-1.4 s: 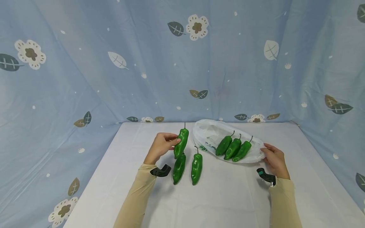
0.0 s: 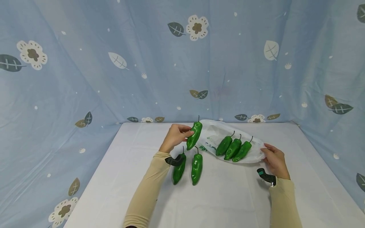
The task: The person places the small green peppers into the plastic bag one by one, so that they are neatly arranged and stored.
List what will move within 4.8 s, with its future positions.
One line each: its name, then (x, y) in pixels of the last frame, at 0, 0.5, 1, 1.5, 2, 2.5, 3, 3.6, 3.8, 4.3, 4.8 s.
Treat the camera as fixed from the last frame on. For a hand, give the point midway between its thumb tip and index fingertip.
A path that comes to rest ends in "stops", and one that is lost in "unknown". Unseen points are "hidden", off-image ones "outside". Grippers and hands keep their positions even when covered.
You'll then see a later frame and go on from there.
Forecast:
small green pepper: (194, 136) (199, 134) (203, 133) (206, 133) (208, 134) (211, 134) (213, 136) (214, 138) (214, 138) stops
left hand: (192, 131) (197, 130) (201, 129) (204, 128) (207, 130) (210, 131) (212, 132) (213, 134) (214, 135) (215, 136) (216, 137)

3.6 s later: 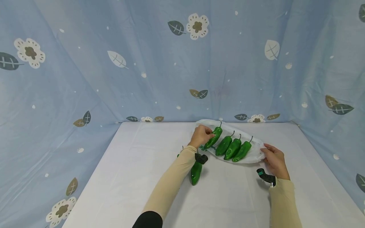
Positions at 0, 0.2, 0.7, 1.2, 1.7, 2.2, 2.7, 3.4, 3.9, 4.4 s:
left hand: (213, 134) (214, 135) (214, 136) (215, 137) (216, 138) (216, 138) (216, 138) (209, 132) (201, 132) (190, 133)

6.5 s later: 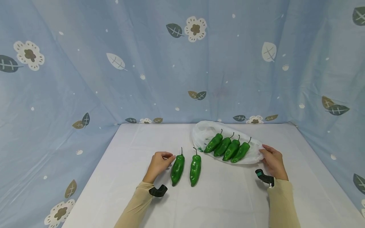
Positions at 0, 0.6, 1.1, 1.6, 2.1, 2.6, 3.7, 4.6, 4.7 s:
small green pepper: (177, 170) (177, 170) (178, 169) (179, 169) (179, 169) (179, 168) (177, 163) (178, 154) (178, 154)
left hand: (173, 158) (174, 161) (176, 163) (177, 163) (178, 164) (179, 166) (176, 160) (176, 151) (176, 150)

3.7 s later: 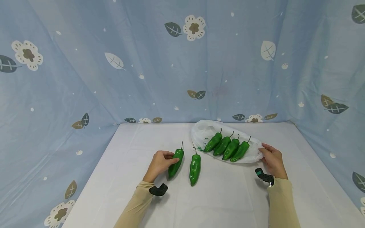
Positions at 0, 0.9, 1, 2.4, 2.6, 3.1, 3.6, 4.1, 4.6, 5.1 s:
small green pepper: (176, 163) (177, 155) (177, 155) (183, 144) (184, 143) (186, 139) (189, 136) (192, 135) (194, 134) (196, 134)
left hand: (175, 159) (176, 151) (176, 150) (182, 140) (183, 139) (185, 135) (189, 132) (192, 131) (194, 130) (197, 130)

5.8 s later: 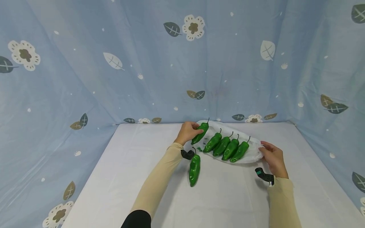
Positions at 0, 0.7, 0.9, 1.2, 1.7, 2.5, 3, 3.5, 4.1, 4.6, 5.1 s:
small green pepper: (200, 133) (204, 135) (205, 136) (206, 138) (207, 140) (209, 141) stops
left hand: (201, 129) (205, 132) (206, 133) (206, 134) (208, 135) (211, 137) (210, 138) (210, 139) (210, 136) (205, 132) (201, 131)

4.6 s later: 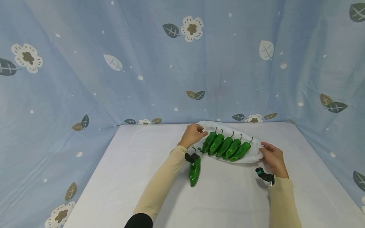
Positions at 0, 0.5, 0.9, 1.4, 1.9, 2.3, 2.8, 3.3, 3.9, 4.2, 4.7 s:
left hand: (205, 132) (201, 131) (197, 133) (191, 137) (187, 142) (187, 147) (186, 153) (189, 159) (191, 165) (193, 166) (193, 167)

